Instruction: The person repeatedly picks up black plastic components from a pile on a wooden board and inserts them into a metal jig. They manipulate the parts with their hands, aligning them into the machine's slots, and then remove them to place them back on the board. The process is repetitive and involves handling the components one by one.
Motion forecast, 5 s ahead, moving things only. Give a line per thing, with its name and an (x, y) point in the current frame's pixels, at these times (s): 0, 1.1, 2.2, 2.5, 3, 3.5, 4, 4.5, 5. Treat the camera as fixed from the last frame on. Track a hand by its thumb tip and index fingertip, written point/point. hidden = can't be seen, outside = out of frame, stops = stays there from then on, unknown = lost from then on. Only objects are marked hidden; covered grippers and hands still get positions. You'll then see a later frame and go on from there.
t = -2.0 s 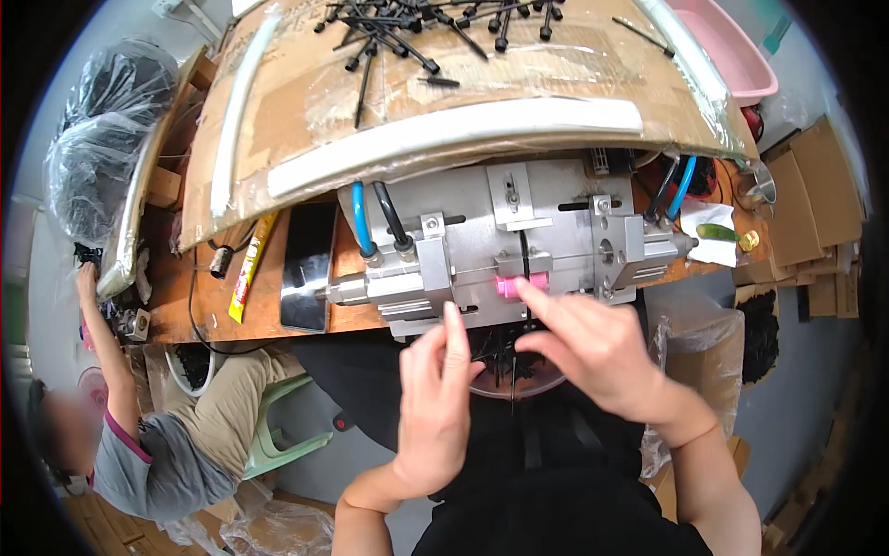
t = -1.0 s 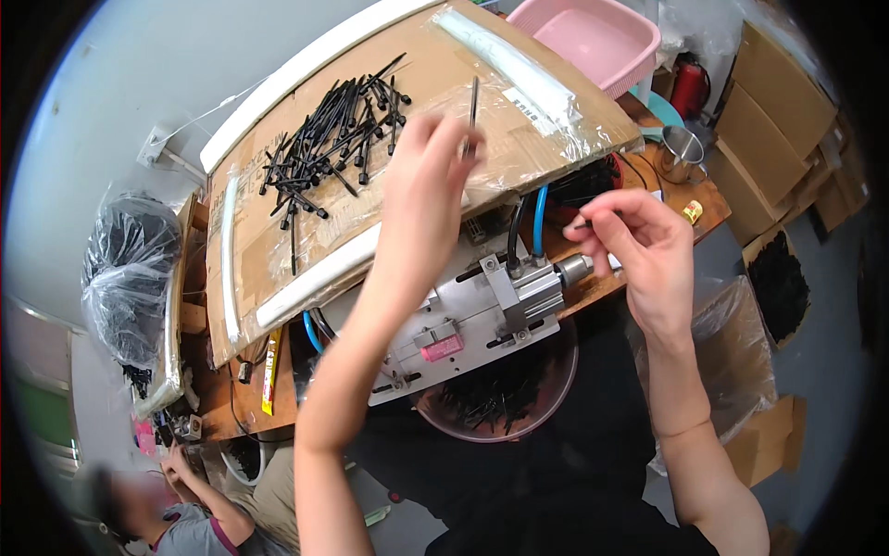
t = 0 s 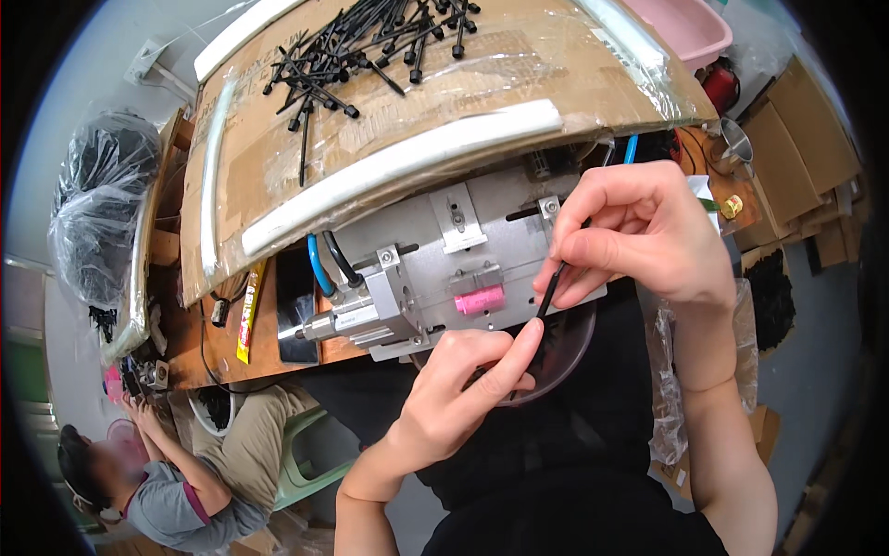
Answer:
black plastic wand with cap: (547, 296) (479, 275) hidden hidden hidden hidden hidden hidden hidden
black plastic wand with cap: hidden hidden hidden (310, 124) (479, 275) (483, 310) hidden hidden hidden
black plastic wand with cap: hidden hidden (398, 40) outside (634, 65) (495, 294) (485, 289) (522, 271) (493, 409)
left hand: (512, 371)/(528, 324) (497, 343)/(490, 289) (309, 35)/(309, 34) (326, 197)/(312, 158) (494, 350)/(490, 290) (474, 369)/(462, 306) (416, 401)/(394, 355) (421, 405)/(415, 374) (456, 384)/(493, 371)
right hand: (558, 244)/(550, 245) (596, 246)/(571, 248) (429, 39)/(410, 32) outside (686, 137)/(641, 85) (508, 352)/(496, 303) (519, 354)/(505, 302) (530, 372)/(526, 368) (499, 428)/(493, 437)

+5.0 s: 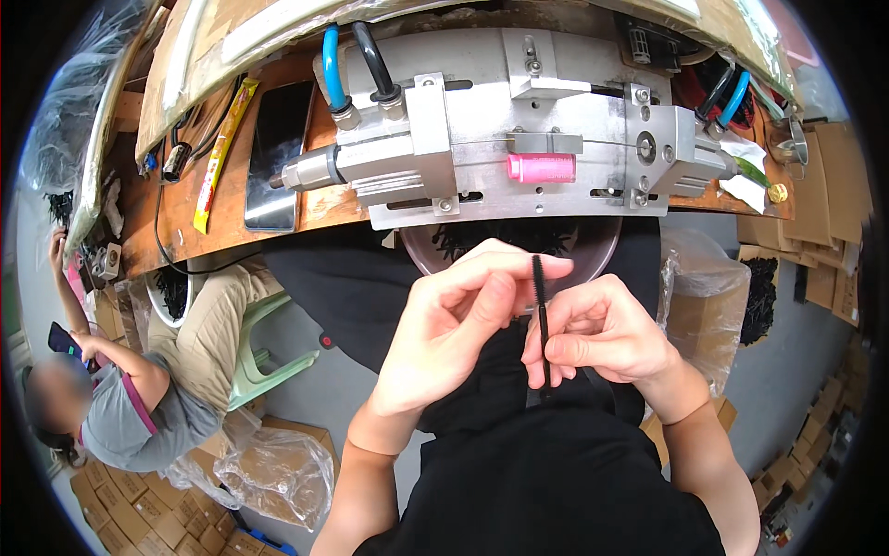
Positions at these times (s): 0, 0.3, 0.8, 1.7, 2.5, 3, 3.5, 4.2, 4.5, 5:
left hand: (499, 275)/(537, 269) (496, 266)/(543, 288) (504, 341)/(539, 365) (615, 297)/(639, 265) (535, 315)/(535, 303) stops
right hand: (544, 348)/(527, 357) (559, 337)/(531, 360) (559, 395)/(551, 413) (749, 113)/(756, 107) (728, 75)/(732, 65) (703, 141)/(714, 147) (680, 136)/(668, 111) (654, 115)/(644, 99) (639, 110)/(631, 99) (747, 120)/(747, 115)

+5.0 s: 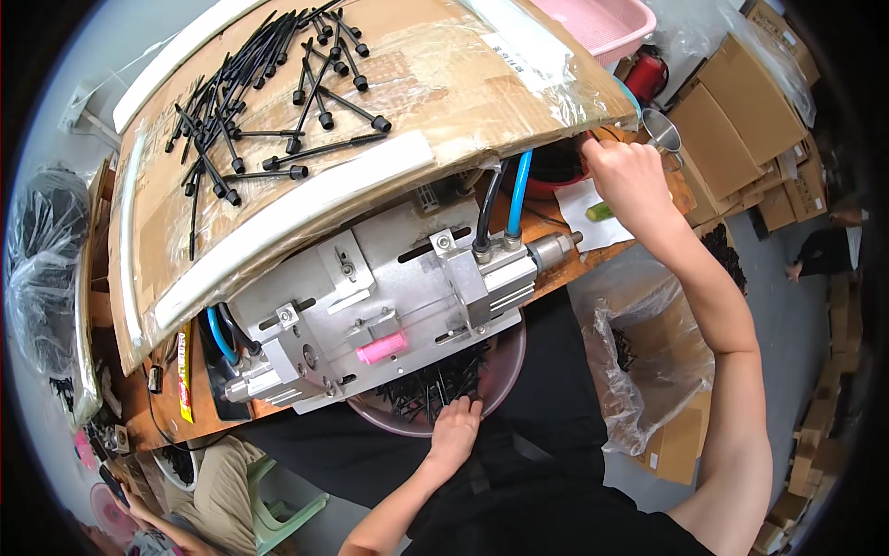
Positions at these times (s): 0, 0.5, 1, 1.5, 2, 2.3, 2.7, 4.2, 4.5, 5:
black plastic wand with cap: hidden (201, 181) (217, 201) (197, 204) (375, 329) (379, 323) (377, 346) hidden hidden hidden
black plastic wand with cap: hidden (254, 143) (264, 133) (274, 44) (419, 46) (506, 74) (411, 343) hidden hidden hidden
black plastic wand with cap: (267, 174) (267, 174) (267, 174) (267, 174) (267, 174) (267, 174) (267, 174) (266, 289) (387, 315) (387, 340)
black plastic wand with cap: hidden hidden hidden hidden hidden hidden hidden (493, 88) (468, 197) (428, 337)
left hand: (481, 419)/(480, 404) (299, 360)/(308, 343) (247, 211)/(239, 191) (224, 246)/(208, 211) (412, 396)/(390, 347) (416, 386)/(395, 335) (400, 409)/(367, 357) (325, 372)/(279, 317) (419, 387)/(392, 340) (405, 406)/(366, 355)
right hand: (594, 164)/(593, 158) (492, 133)/(484, 120) (334, 106)/(318, 106) (351, 32)/(339, 25) (527, 10)/outside (640, 126)/(605, 61) (446, 391)/(418, 357) (537, 157)/(515, 111) (513, 301)/(508, 236) (439, 392)/(425, 350)

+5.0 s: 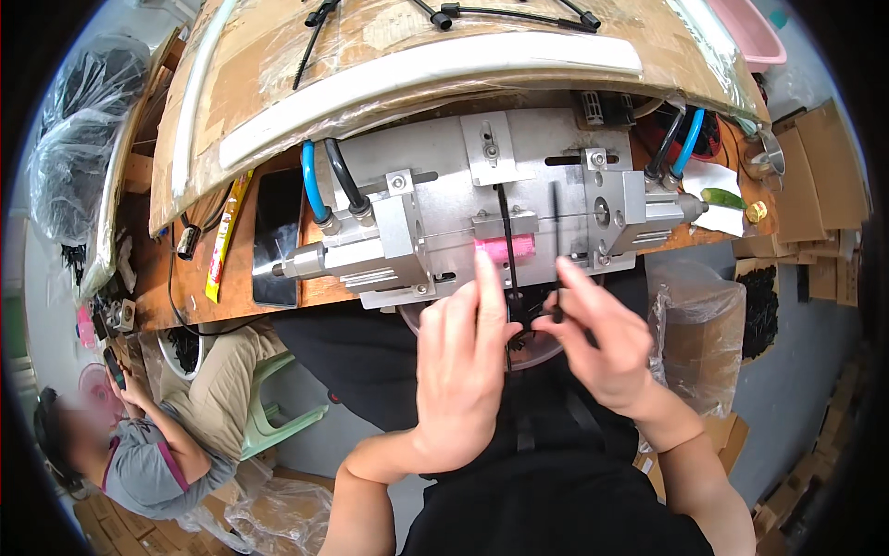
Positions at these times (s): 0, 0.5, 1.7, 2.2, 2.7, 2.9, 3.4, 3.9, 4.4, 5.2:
black plastic wand with cap: (557, 250) (509, 241) hidden hidden hidden hidden hidden hidden hidden hidden
black plastic wand with cap: (428, 10) (428, 10) (490, 223) (495, 225) hidden hidden hidden hidden hidden hidden
black plastic wand with cap: (514, 14) (514, 14) hidden (691, 111) (504, 244) (511, 246) hidden hidden hidden hidden
black plastic wand with cap: hidden hidden (338, 36) (338, 36) (376, 42) (389, 44) (506, 216) hidden hidden hidden
black plastic wand with cap: (576, 11) (576, 11) (576, 11) (576, 11) (576, 11) (576, 11) (545, 154) (516, 247) (505, 257) hidden
black plastic wand with cap: hidden hidden outside outside outside outside outside (467, 76) (470, 162) hidden
left hand: (496, 325)/(494, 250) (474, 320)/(474, 238) (480, 318)/(490, 260) (503, 307)/(502, 249) (402, 44)/(385, 37) (411, 111)/(404, 87) (514, 301)/(517, 235) outside (466, 293)/(470, 207) outside
right hand: (542, 317)/(561, 261) (509, 315)/(512, 244) outside (663, 230)/(675, 182) (512, 308)/(508, 250) (520, 316)/(525, 242) outside (512, 320)/(517, 267) (528, 317)/(548, 238) outside

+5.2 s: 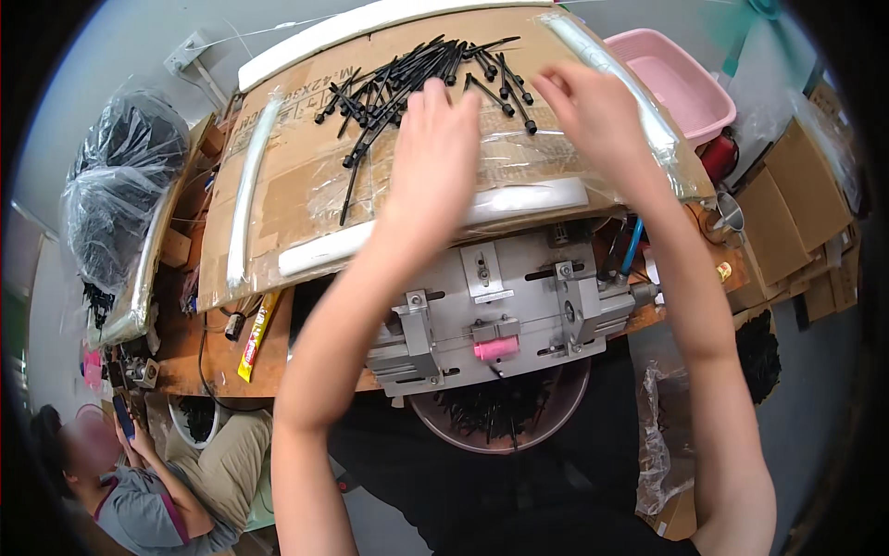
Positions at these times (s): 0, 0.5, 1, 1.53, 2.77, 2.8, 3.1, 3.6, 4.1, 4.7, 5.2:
black plastic wand with cap: hidden (384, 203) (497, 324) (501, 351) hidden hidden hidden hidden hidden hidden hidden
black plastic wand with cap: hidden hidden (583, 125) (507, 339) hidden hidden hidden hidden hidden hidden hidden
black plastic wand with cap: hidden hidden hidden hidden (402, 162) (404, 163) (413, 149) (493, 334) (493, 325) hidden hidden
black plastic wand with cap: hidden hidden hidden hidden (451, 125) (451, 125) (498, 102) (670, 187) (579, 269) (496, 334) hidden
left hand: (468, 131)/(474, 105) (379, 280)/(393, 255) (490, 399)/(506, 341) (472, 421)/(473, 360) (425, 210)/(408, 198) (431, 219)/(409, 203) (419, 216)/(400, 196) (512, 398)/(508, 349) (506, 396)/(504, 336) (470, 401)/(461, 342) (432, 151)/(436, 135)
right hand: (533, 83)/(546, 82) (474, 121)/(479, 115) (609, 151)/(583, 137) (510, 397)/(510, 348) (491, 128)/(488, 119) (489, 127)/(486, 118) (533, 101)/(524, 88) (682, 242)/(676, 210) (594, 350)/(617, 320) (500, 396)/(499, 346) (493, 49)/(475, 34)

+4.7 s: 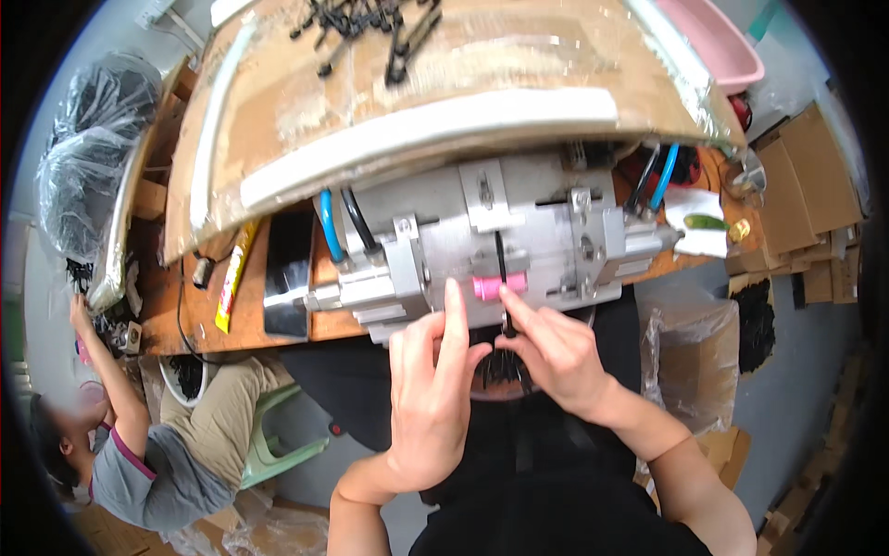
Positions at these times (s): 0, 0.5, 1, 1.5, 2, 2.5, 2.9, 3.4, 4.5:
black plastic wand with cap: hidden hidden hidden hidden (501, 256) (509, 292) hidden hidden hidden
black plastic wand with cap: hidden hidden hidden hidden (736, 68) (527, 279) (502, 269) hidden hidden
black plastic wand with cap: hidden hidden hidden (487, 63) (487, 63) (487, 63) (489, 91) (500, 255) hidden
black plastic wand with cap: hidden hidden (530, 53) (530, 53) (530, 53) (530, 53) (530, 53) (474, 58) (508, 274)
black plastic wand with cap: hidden hidden hidden (406, 88) (406, 88) (406, 88) (406, 88) (406, 88) (444, 141)
left hand: (470, 349)/(462, 279) (429, 55)/(434, 37) (390, 93)/(399, 77) (351, 45)/outside (506, 336)/(512, 282) (469, 132)/(495, 85) (471, 162)/(494, 110) (503, 331)/(512, 277) (407, 274)/(413, 180)
right hand: (504, 342)/(506, 284) outside outside outside (770, 99)/(733, 66) (524, 341)/(532, 291) (512, 342)/(502, 285) (500, 51)/(478, 40) (524, 338)/(514, 293)

